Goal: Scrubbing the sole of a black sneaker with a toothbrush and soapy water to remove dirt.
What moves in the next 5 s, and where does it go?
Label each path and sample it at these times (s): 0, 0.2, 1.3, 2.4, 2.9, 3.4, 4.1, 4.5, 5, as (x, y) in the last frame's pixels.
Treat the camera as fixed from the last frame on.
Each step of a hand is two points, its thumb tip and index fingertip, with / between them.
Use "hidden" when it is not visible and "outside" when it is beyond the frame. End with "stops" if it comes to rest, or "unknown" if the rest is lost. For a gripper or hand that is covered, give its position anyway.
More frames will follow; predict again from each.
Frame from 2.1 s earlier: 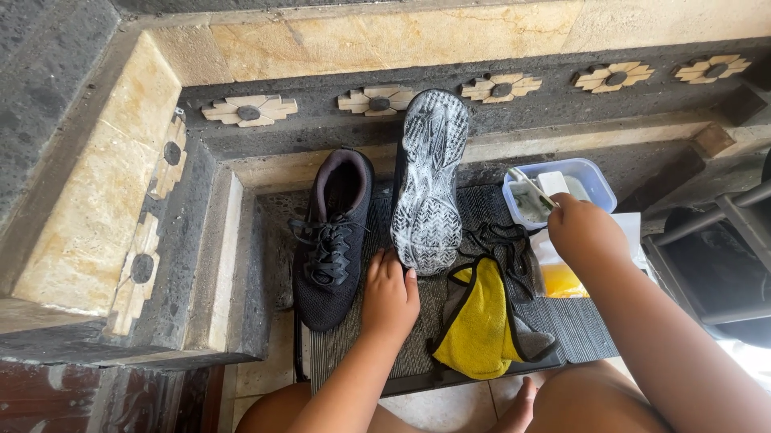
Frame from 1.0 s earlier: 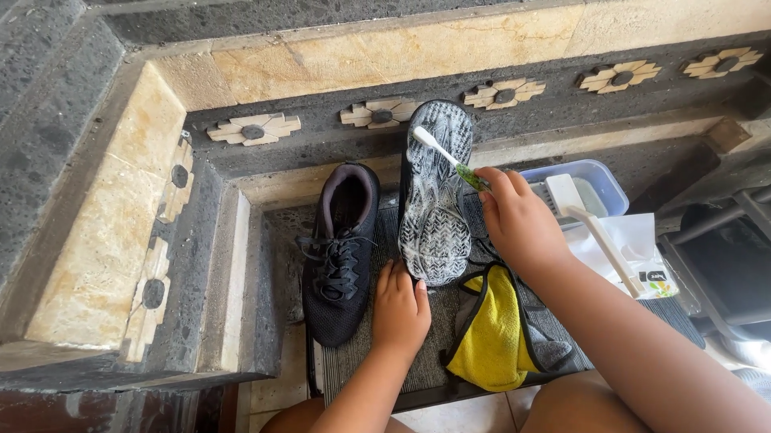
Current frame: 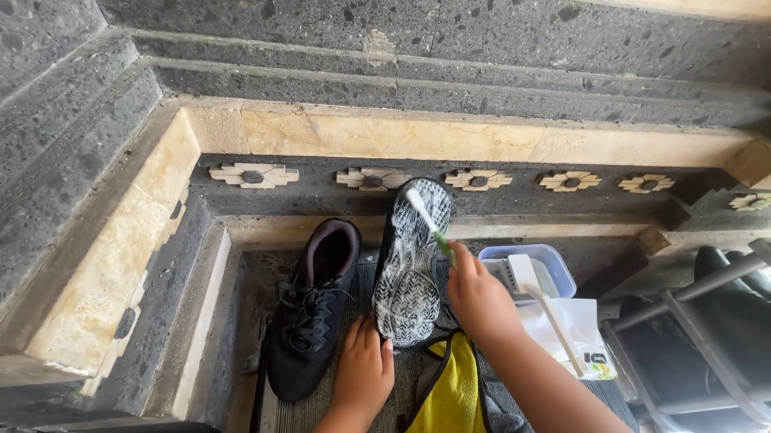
green and white toothbrush: (435, 231) (440, 224) (455, 248) (489, 250) (520, 282) (514, 303) (498, 292) (552, 231) (493, 174)
left hand: (388, 342)/(377, 319) (389, 342)/(377, 318) (375, 334)/(360, 316) (376, 386)/(352, 351) (365, 399)/(344, 362) (417, 403)/(403, 367) (349, 397)/(324, 348) (374, 345)/(352, 312) (377, 303)/(359, 280)
right hand: (453, 274)/(454, 245) (455, 267)/(454, 242) (481, 292)/(476, 261) (526, 305)/(519, 269) (569, 332)/(559, 289) (573, 364)/(551, 308) (583, 352)/(543, 300) (617, 299)/(590, 248) (530, 197)/(527, 184)

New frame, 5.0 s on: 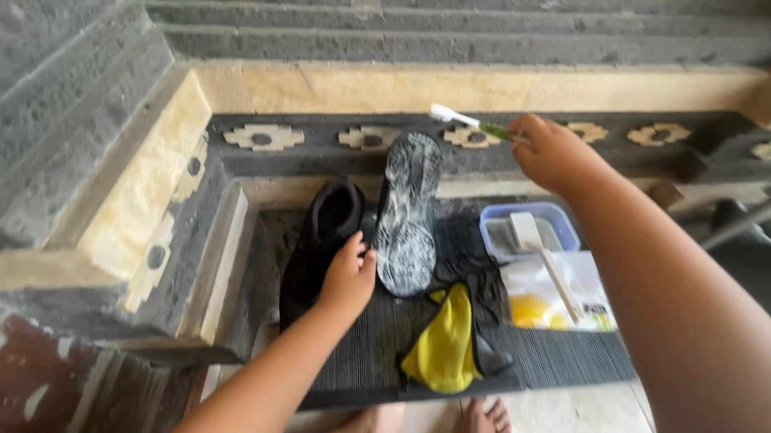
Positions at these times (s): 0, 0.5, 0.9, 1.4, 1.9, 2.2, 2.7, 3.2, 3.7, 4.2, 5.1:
green and white toothbrush: (479, 125) (449, 151) (430, 172) (435, 166) (424, 168) (437, 174) (436, 166) (434, 158) (426, 153) (438, 178) (425, 212)
left hand: (373, 252)/(359, 234) (388, 283)/(367, 254) stops
right hand: (514, 145)/(514, 134) (469, 162)/(476, 170) (443, 191)/(451, 202) (451, 193)/(453, 175) (441, 196)/(441, 182) (452, 201)/(455, 187) (451, 193)/(451, 180) (451, 187)/(452, 172) (442, 181)/(445, 166) (452, 207)/(455, 196) (447, 243)/(445, 222)

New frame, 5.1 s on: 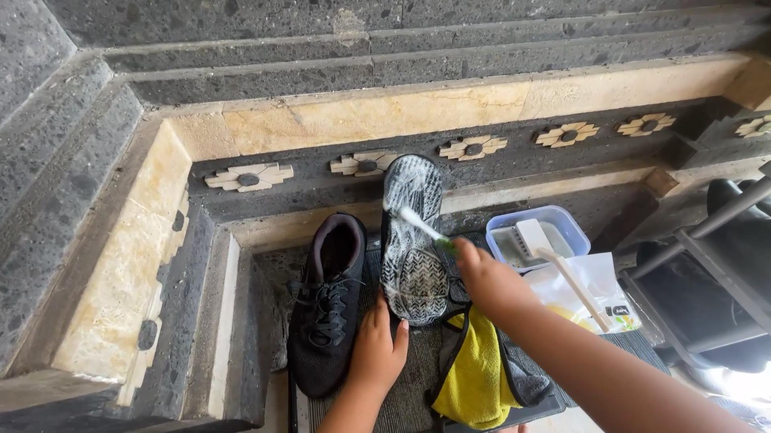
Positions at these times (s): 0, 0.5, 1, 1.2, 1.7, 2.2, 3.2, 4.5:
green and white toothbrush: (436, 237) (454, 222) (432, 253) (450, 231) (427, 274) (434, 252) (457, 252) (587, 249)
left hand: (405, 321)/(381, 290) (407, 322)/(386, 288) (405, 322)/(386, 290) (407, 322)/(386, 291) (406, 322)/(385, 294) (407, 323)/(386, 295) (422, 331)/(373, 307) (465, 385)/(403, 339)
right hand: (464, 267)/(457, 244) (471, 258)/(472, 238) (461, 277)/(457, 253) (471, 256)/(471, 237) (464, 281)/(452, 260) (469, 268)/(466, 247) (504, 273)/(505, 259) (643, 289)/(642, 286)

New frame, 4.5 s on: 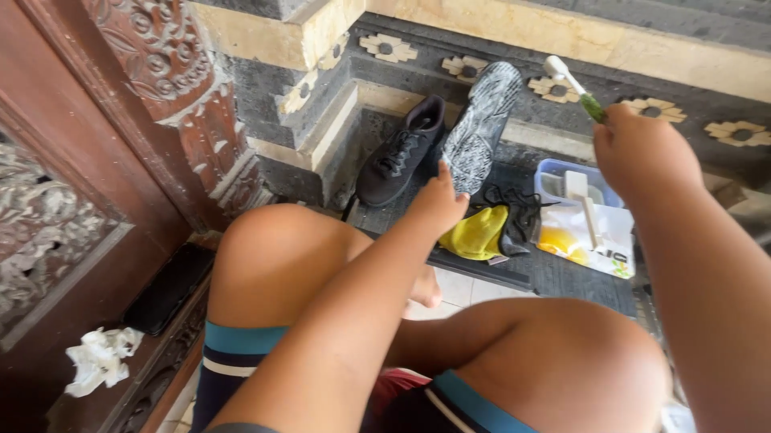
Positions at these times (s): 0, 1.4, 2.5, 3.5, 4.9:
green and white toothbrush: (582, 94) (296, 183) (337, 171) (504, 116) (501, 144)
left hand: (466, 194)/(440, 157) (255, 277)/(253, 283) (276, 241)/(263, 215) (470, 197)/(448, 159) (466, 195)/(432, 158)
right hand: (605, 126)/(612, 141) (311, 210)/(316, 206) (352, 198)/(356, 193) (515, 130)/(513, 143) (516, 154)/(513, 165)

